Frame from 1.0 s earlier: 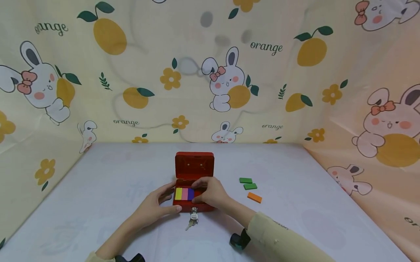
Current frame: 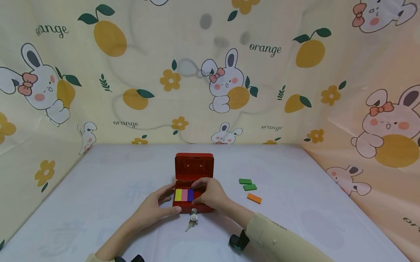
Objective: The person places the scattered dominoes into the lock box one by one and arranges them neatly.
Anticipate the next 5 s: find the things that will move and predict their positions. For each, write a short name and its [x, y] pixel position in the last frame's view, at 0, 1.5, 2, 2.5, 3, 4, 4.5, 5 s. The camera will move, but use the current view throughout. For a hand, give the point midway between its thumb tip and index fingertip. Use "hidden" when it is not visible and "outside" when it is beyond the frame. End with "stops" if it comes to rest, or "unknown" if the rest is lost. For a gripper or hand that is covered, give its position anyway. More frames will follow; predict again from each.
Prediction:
right hand: [196, 193] [201, 191] [209, 188] [218, 188] [238, 180] [258, 188] [259, 193] [258, 197]

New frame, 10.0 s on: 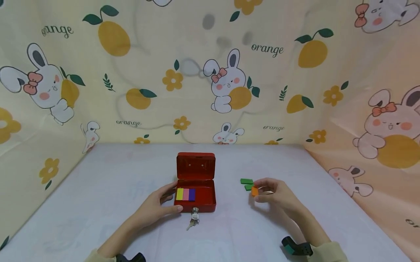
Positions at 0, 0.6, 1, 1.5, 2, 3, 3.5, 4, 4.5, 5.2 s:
orange domino: [255, 191] [250, 189] [236, 188] [220, 187] [211, 187] [200, 193] stops
right hand: [258, 191] [253, 188] [239, 188] [223, 187] [214, 186] [204, 191] stops

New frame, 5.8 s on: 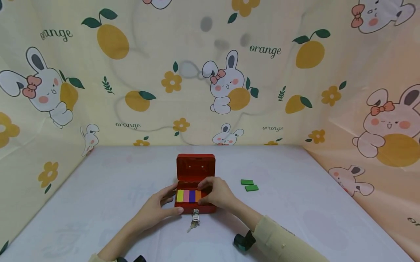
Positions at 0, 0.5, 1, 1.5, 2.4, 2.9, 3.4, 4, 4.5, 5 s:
green domino: [251, 188] [251, 188] [251, 188] [251, 188] [251, 188] [249, 188] [242, 190] [236, 191] stops
right hand: [202, 194] [202, 193] [209, 188] [238, 177] [258, 183] [256, 185] [250, 188] [239, 190] stops

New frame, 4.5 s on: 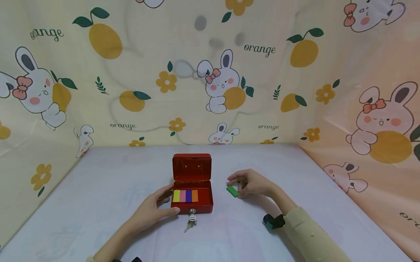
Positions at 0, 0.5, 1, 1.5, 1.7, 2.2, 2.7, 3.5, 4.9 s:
green domino: [232, 191] [232, 191] [231, 192] [231, 191] [230, 188] [227, 185] [222, 186] [210, 189] [201, 195]
right hand: [236, 187] [235, 188] [234, 189] [234, 188] [232, 186] [230, 184] [226, 185] [214, 186] [204, 193]

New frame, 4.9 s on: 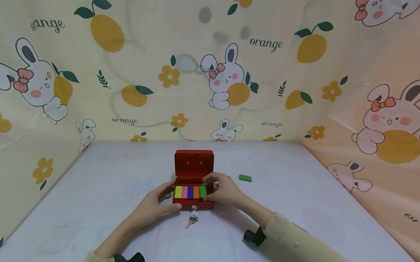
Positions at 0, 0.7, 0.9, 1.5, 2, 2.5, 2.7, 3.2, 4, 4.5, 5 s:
right hand: [207, 190] [205, 190] [205, 190] [205, 190] [205, 190] [207, 189] [208, 188] [214, 186] [228, 179] [248, 166] [253, 171]

